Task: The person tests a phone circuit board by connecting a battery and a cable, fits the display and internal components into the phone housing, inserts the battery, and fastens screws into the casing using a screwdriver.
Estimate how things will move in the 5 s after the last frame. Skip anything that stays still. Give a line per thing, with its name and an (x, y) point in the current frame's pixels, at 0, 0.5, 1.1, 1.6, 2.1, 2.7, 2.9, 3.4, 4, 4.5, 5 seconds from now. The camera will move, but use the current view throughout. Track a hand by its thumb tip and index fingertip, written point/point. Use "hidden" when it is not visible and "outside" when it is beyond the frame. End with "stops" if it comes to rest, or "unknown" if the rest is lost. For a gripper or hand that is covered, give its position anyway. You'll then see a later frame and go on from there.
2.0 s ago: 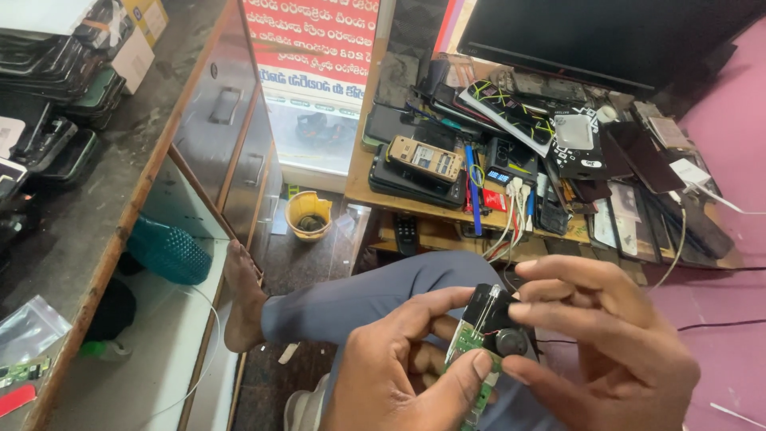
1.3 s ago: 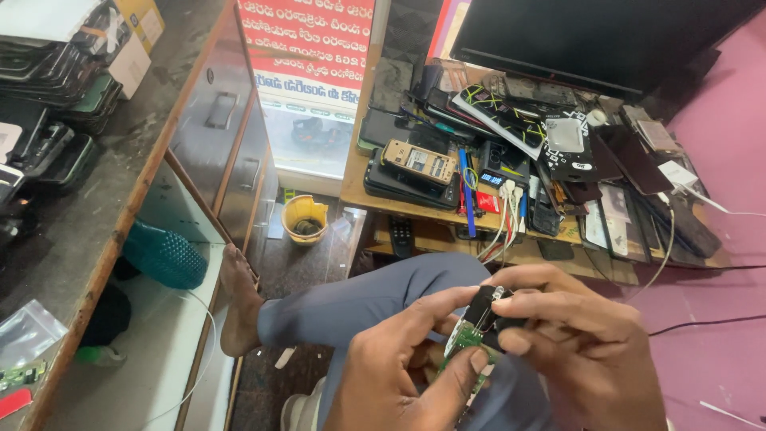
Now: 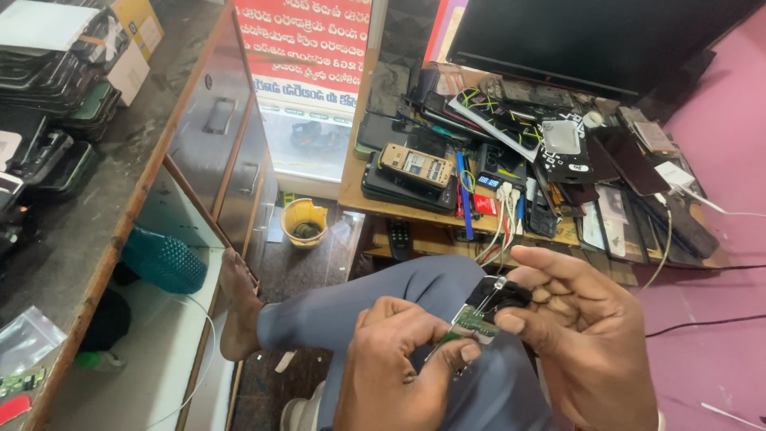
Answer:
phone circuit board with display: (475, 321) (478, 314) (453, 299) (459, 304) (471, 328) (578, 324) (595, 298) (571, 240) (599, 263) (580, 252) (546, 233)
black phone housing frame: (541, 219) (541, 219) (541, 219) (541, 219) (541, 219) (541, 219) (541, 219) (541, 219) (538, 213) (532, 194) (527, 186)
left hand: (470, 352)/(455, 340) (473, 340)/(455, 295) (457, 315)/(458, 301) (419, 301)/(437, 298) (442, 333)/(431, 274) (562, 317)/(560, 292) (591, 283)/(589, 251) (555, 207)/(540, 195) (551, 227)/(530, 193) (537, 208)/(526, 177) (532, 202)/(519, 169)
right hand: (515, 318)/(522, 254) (508, 307)/(523, 248) (448, 336)/(460, 288) (506, 310)/(483, 288) (508, 335)/(496, 317) (602, 337)/(574, 297) (604, 301)/(581, 268) (596, 215)/(570, 211) (615, 241)/(603, 232) (596, 230)/(580, 217) (530, 234)/(552, 206)

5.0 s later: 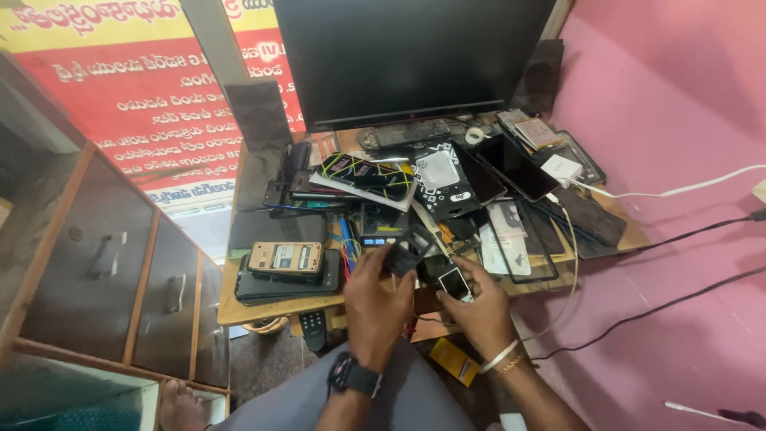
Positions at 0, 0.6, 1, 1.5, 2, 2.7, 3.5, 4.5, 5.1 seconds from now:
phone circuit board with display: (455, 287) (466, 282) (487, 309) outside outside outside outside outside outside
black phone housing frame: (407, 254) (350, 300) (377, 336) outside outside outside outside outside outside
left hand: (410, 274)/(387, 243) (340, 331)/(321, 300) (358, 370)/(346, 314) outside/(384, 420) outside/(391, 420) outside/(385, 421) outside/(399, 414) outside/(407, 414) outside/(417, 425)
right hand: (439, 294)/(453, 256) (450, 279)/(467, 249) (482, 282)/(469, 275) outside/(396, 413) outside/(404, 427) outside/(409, 409) outside/(415, 406) outside/(427, 418) outside

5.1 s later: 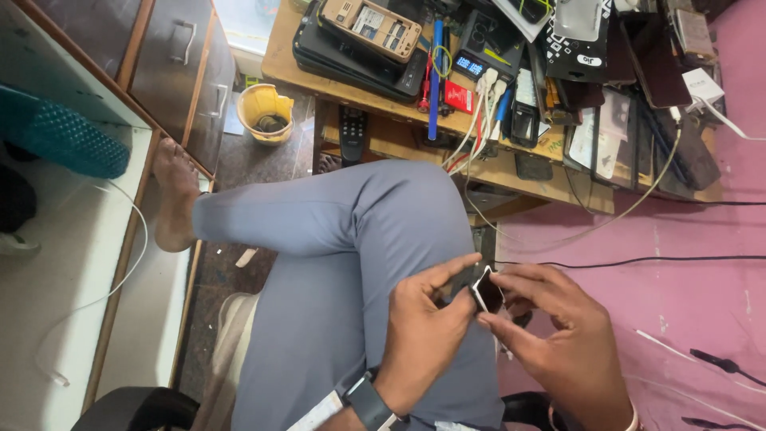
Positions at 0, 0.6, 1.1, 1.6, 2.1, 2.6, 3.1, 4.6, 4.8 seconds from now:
phone circuit board with display: (493, 302) (505, 302) (506, 319) (511, 323) (507, 324) (478, 311) (496, 317) (525, 321) (532, 331)
black phone housing frame: (475, 291) (483, 298) (486, 316) (485, 319) (492, 327) (470, 314) (475, 315) (497, 315) (497, 322)
left hand: (473, 284)/(479, 256) (473, 307)/(480, 257) (466, 331)/(484, 273) (478, 343)/(488, 283) (470, 332)/(486, 279) (438, 317)/(456, 259) (469, 327)/(484, 273) (489, 332)/(488, 270) (489, 335)/(488, 270)
right hand: (486, 322)/(494, 274) (488, 326)/(496, 277) (492, 343)/(485, 291) (502, 350)/(495, 292) (498, 348)/(500, 294) (516, 360)/(514, 312) (495, 344)/(494, 280) (529, 339)/(511, 277) (534, 342)/(513, 288)

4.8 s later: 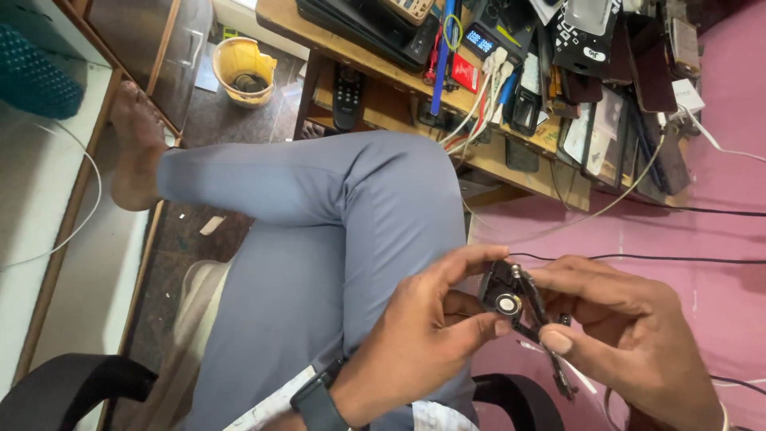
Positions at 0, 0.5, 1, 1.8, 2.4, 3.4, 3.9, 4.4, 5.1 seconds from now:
phone circuit board with display: (542, 321) (538, 308) (542, 308) (534, 300) (516, 317) (491, 336) (484, 333) (488, 336) (467, 286)
black phone housing frame: (512, 309) (514, 306) (521, 305) (519, 299) (507, 320) (487, 331) (481, 328) (485, 331) (464, 285)
left hand: (503, 322)/(505, 255) (504, 307)/(516, 249) (501, 306)/(517, 243) (500, 307)/(507, 248) (490, 298)/(490, 258) (480, 307)/(492, 286) (481, 308)/(490, 285) (480, 294)/(488, 282) (439, 271)/(431, 238)
right hand: (545, 332)/(525, 275) (520, 335)/(522, 264) (526, 332)/(530, 263) (514, 327)/(516, 264) (522, 296)/(505, 288) (501, 313)/(481, 304) (495, 310)/(480, 307) (493, 307)/(483, 304) (510, 311)/(492, 268)

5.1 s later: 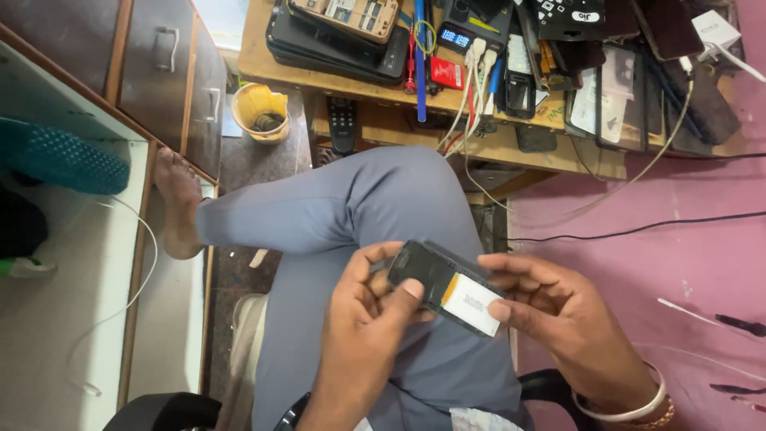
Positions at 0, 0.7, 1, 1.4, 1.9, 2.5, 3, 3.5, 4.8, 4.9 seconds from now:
phone circuit board with display: (449, 291) (446, 279) (451, 278) (457, 296) (471, 310) (448, 336) (458, 340) (468, 313) (467, 331) (466, 330)
black phone housing frame: (445, 291) (443, 282) (446, 281) (457, 299) (474, 299) (448, 338) (459, 343) (469, 315) (469, 328) (467, 327)
left hand: (413, 283)/(406, 252) (444, 290)/(433, 255) (427, 285)/(430, 259) (422, 289)/(432, 273) (463, 299)/(462, 275) (433, 291)/(447, 275) (430, 287)/(445, 278) (444, 272)/(455, 257) (460, 313)/(466, 288) (461, 318)/(467, 293)
right hand: (495, 309)/(478, 268) (490, 283)/(492, 253) (500, 296)/(498, 272) (498, 273)/(477, 255) (483, 309)/(467, 285) (470, 328)/(472, 269) (487, 326)/(490, 305) (493, 295)/(503, 273) (490, 312)/(475, 293) (489, 314)/(477, 294)

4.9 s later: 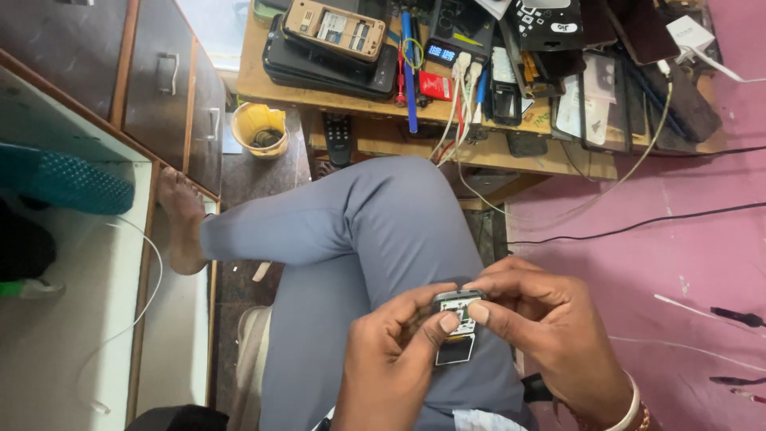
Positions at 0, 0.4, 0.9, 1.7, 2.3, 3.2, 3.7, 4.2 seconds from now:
phone circuit board with display: (456, 328) (459, 333) (458, 333) (462, 329) (473, 336) (473, 339) (470, 338) (466, 334)
black phone housing frame: (457, 326) (459, 331) (459, 335) (462, 329) (475, 336) (475, 339) (472, 338) (468, 334)
left hand: (451, 317)/(457, 293) (449, 316)/(456, 302) (442, 301)/(446, 284) (453, 312)/(452, 296) (446, 308)/(444, 276) (454, 311)/(440, 293) (449, 304)/(448, 279) (445, 291)/(446, 278)
right hand: (478, 312)/(466, 293) (479, 312)/(469, 298) (494, 302)/(479, 287) (484, 301)/(481, 292) (488, 319)/(474, 298) (482, 322)/(468, 301) (485, 324)/(471, 303) (477, 314)/(463, 296)

